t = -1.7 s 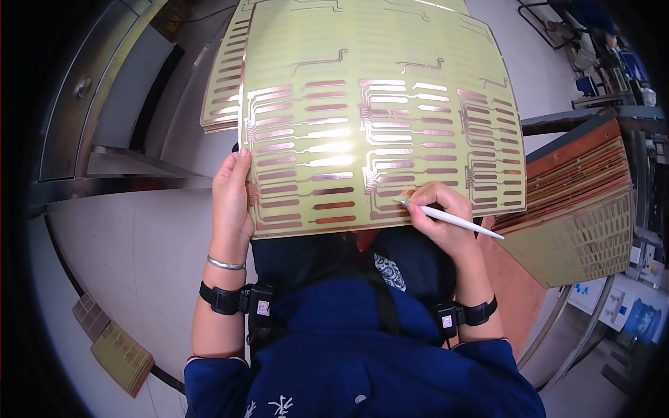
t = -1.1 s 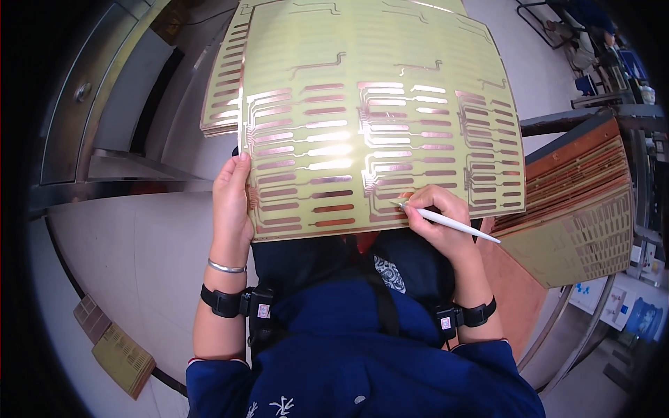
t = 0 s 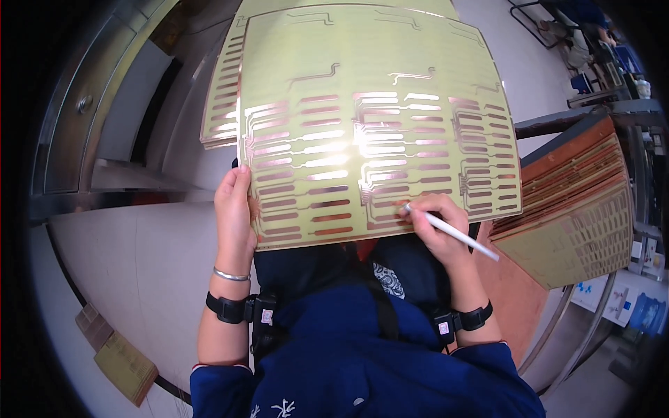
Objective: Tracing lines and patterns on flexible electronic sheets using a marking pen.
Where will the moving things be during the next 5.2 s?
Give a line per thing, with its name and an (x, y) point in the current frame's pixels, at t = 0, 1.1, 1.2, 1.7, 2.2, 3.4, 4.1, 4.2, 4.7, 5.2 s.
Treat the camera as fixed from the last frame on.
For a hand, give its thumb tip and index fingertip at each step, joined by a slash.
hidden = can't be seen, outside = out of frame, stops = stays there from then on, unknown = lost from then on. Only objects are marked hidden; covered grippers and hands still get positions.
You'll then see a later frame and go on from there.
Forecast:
pale green copper-patterned circuit sheet: (374, 117) (372, 114) (372, 113) (369, 115) (369, 112) (407, 114) (353, 119) (350, 119) (348, 120) (345, 119)
white marking pen: (452, 231) (440, 197) (441, 193) (442, 191) (439, 189) (525, 234) (519, 226) (528, 224) (507, 217) (510, 217)
left hand: (244, 167)/(256, 170) (232, 177)/(249, 177) (232, 177)/(248, 178) (231, 179)/(247, 179) (231, 179)/(246, 179) (222, 176)/(236, 175) (211, 176)/(224, 174) (210, 178)/(223, 175) (209, 181)/(221, 180) (207, 183)/(219, 182)
right hand: (406, 213)/(411, 209) (421, 174)/(428, 165) (422, 172)/(428, 164) (421, 170)/(427, 162) (420, 170)/(426, 162) (522, 205)/(517, 195) (514, 202)/(509, 188) (518, 199)/(515, 187) (491, 196)/(496, 195) (493, 194)/(499, 194)

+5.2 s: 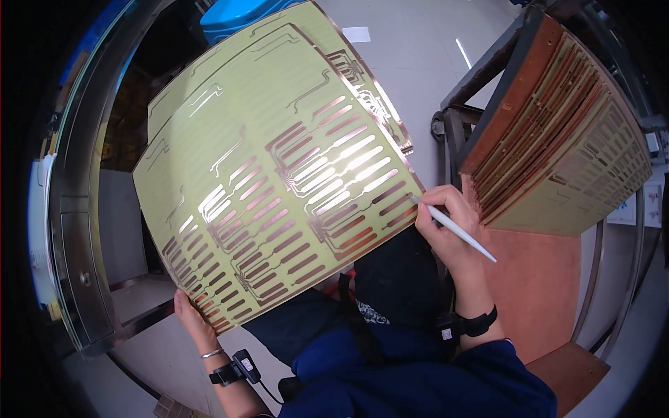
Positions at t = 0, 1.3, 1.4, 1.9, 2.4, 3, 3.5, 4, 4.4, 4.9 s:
white marking pen: (454, 227) (455, 228) (456, 225) (453, 228) (453, 232) (454, 230) (455, 229) (454, 227) (456, 227) (460, 240)

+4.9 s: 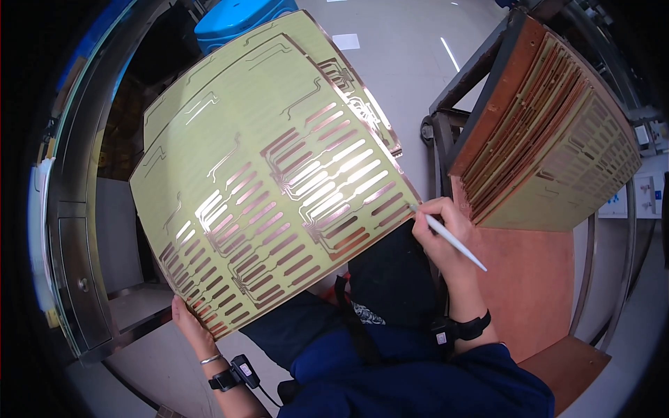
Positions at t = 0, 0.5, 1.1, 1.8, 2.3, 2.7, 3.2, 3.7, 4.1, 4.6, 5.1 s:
pale green copper-patterned circuit sheet: (260, 182) (259, 181) (260, 180) (261, 178) (261, 178) (263, 178) (261, 176) (257, 179) (258, 178) (268, 193) (269, 195)
white marking pen: (450, 237) (459, 230) (435, 218) (439, 216) (436, 218) (409, 245) (440, 221) (439, 221) (429, 227) (421, 193) (397, 195)
right hand: (418, 213)/(426, 212) (422, 207)/(428, 204) (401, 195)/(409, 193) (402, 198)/(409, 197) (402, 198)/(409, 196) (379, 216)/(382, 213) (405, 198)/(413, 195) (404, 199)/(413, 196) (397, 201)/(403, 199) (375, 175)/(382, 169) (364, 171)/(373, 168)

